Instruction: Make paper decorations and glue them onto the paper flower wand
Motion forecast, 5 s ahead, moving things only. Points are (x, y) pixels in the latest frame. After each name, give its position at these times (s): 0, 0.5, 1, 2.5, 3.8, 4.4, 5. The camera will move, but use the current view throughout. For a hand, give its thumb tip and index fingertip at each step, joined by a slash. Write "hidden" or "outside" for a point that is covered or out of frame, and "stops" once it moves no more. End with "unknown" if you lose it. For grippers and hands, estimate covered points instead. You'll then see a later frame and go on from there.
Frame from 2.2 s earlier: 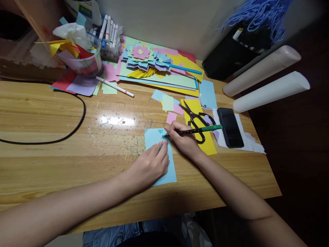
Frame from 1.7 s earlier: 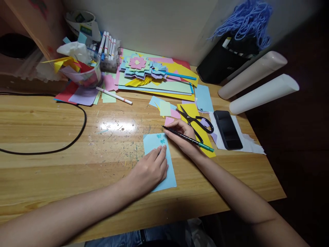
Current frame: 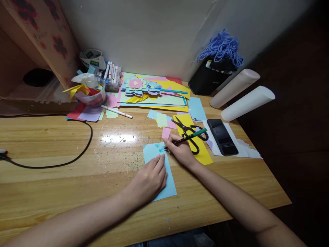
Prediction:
black double-ended marker with green and teal caps: (187, 139) (184, 140) (184, 140) (184, 158) (239, 133) (182, 136) (182, 138)
left hand: (166, 173)/(166, 164) (167, 174)/(165, 166) (167, 174)/(165, 165) (161, 165)/(162, 168) (166, 176)/(157, 197) (161, 168)/(157, 167) (161, 168)/(157, 165)
right hand: (164, 140)/(171, 149) (162, 142)/(171, 150) (162, 141)/(171, 149) (163, 166)/(163, 164) (214, 121)/(194, 121) (165, 142)/(163, 141) (165, 144)/(164, 143)

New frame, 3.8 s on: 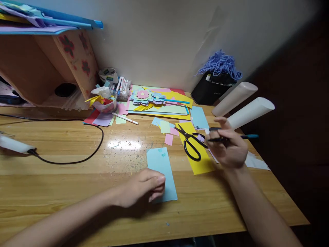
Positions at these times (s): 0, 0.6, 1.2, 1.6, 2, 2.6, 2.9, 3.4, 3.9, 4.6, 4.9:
black double-ended marker with green and teal caps: (231, 138) (182, 142) (183, 143) (183, 143) (183, 143) stops
left hand: (166, 175)/(157, 194) (163, 170)/(159, 170) (163, 170)/(160, 168) (163, 170)/(160, 168) (163, 171)/(160, 168) (163, 171)/(159, 169) (163, 171)/(160, 169) (163, 171)/(160, 168) stops
right hand: (209, 127)/(192, 127) (167, 147)/(165, 145) (167, 149)/(166, 147) (166, 149)/(166, 147) (167, 149)/(167, 147) (168, 149)/(167, 148) (168, 150)/(168, 147) (167, 150)/(167, 148) stops

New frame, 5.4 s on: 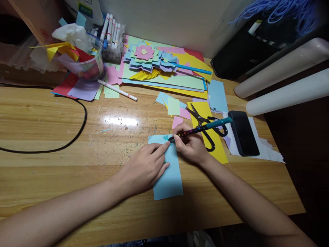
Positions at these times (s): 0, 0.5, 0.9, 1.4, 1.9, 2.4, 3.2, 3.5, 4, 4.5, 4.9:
black double-ended marker with green and teal caps: (200, 128) (197, 131) (197, 133) (197, 134) (197, 135) (197, 134) (200, 133) (208, 132) (205, 130) stops
left hand: (168, 165)/(165, 156) (169, 167)/(166, 156) (169, 168)/(167, 157) (169, 167)/(167, 157) (169, 167)/(166, 158) (169, 167)/(167, 157) (169, 167)/(167, 158) (169, 167)/(166, 158) (171, 172)/(167, 165) stops
right hand: (174, 137)/(175, 139) (172, 140)/(173, 141) (171, 139)/(172, 141) (171, 139)/(172, 141) (171, 139)/(171, 140) (171, 137)/(171, 138) (173, 137)/(173, 137) (178, 131)/(175, 129) (171, 133)/(182, 139) (172, 133)/(183, 141) (174, 131)/(186, 141)

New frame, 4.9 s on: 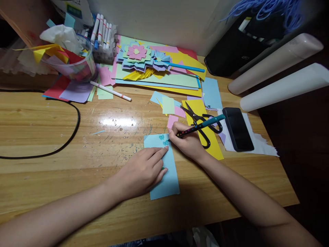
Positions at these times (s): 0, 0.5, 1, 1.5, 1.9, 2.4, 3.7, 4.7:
left hand: (166, 170)/(162, 164) (166, 170)/(162, 164) (166, 170)/(162, 164) (166, 170)/(164, 162) (166, 170)/(164, 163) (166, 170)/(163, 162) (165, 170)/(163, 163) (158, 158)/(154, 155)
right hand: (169, 130)/(180, 139) (168, 133)/(181, 141) (168, 134)/(181, 141) (166, 135)/(179, 142) (166, 135)/(177, 142) (164, 138)/(176, 144) (165, 134)/(176, 141) (176, 129)/(177, 129)

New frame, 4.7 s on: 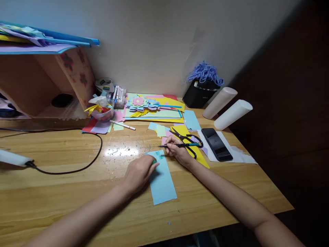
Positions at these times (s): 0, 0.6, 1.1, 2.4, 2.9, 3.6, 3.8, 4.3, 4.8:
light blue paper sheet with drawn shapes: (162, 178) (162, 178) (162, 178) (154, 163) (147, 158) (155, 114) (160, 116) (163, 128) (168, 130)
black double-ended marker with green and teal caps: (180, 145) (175, 150) (172, 162) (180, 144) (172, 144) (172, 144) (172, 144) hidden hidden
black scissors: (185, 140) (185, 140) (185, 140) (185, 140) (183, 141) (182, 141) (194, 130) (186, 148) (187, 146)
left hand: (157, 165)/(155, 166) (154, 161)/(151, 165) (156, 173)/(152, 173) (146, 149)/(140, 154) (138, 143)/(134, 151) (152, 96)/(150, 102) (157, 100)/(153, 107) (164, 112)/(158, 119) (168, 115)/(164, 120)
right hand: (166, 144)/(168, 145) (164, 152)/(165, 154) (157, 169)/(159, 168) (177, 139)/(171, 134) (184, 141)/(183, 137) (189, 146)/(188, 143) (189, 134)/(191, 137) (198, 140)/(174, 153) (198, 141)/(174, 152)

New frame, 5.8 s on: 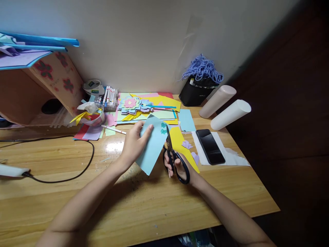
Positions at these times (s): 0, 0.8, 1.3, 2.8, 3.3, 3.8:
light blue paper sheet with drawn shapes: (151, 144) (159, 148) (148, 145) hidden (159, 149) hidden
black scissors: (173, 156) (176, 157) (172, 156) (174, 154) (176, 159) (167, 162)
left hand: (152, 126)/(150, 131) (157, 132)/(156, 133) (153, 127)/(142, 135) unknown
right hand: (176, 160)/(167, 162) (177, 162)/(168, 165) (175, 163)/(167, 163) (185, 153)/(168, 159) (174, 154)/(167, 169) (170, 167)/(162, 168)

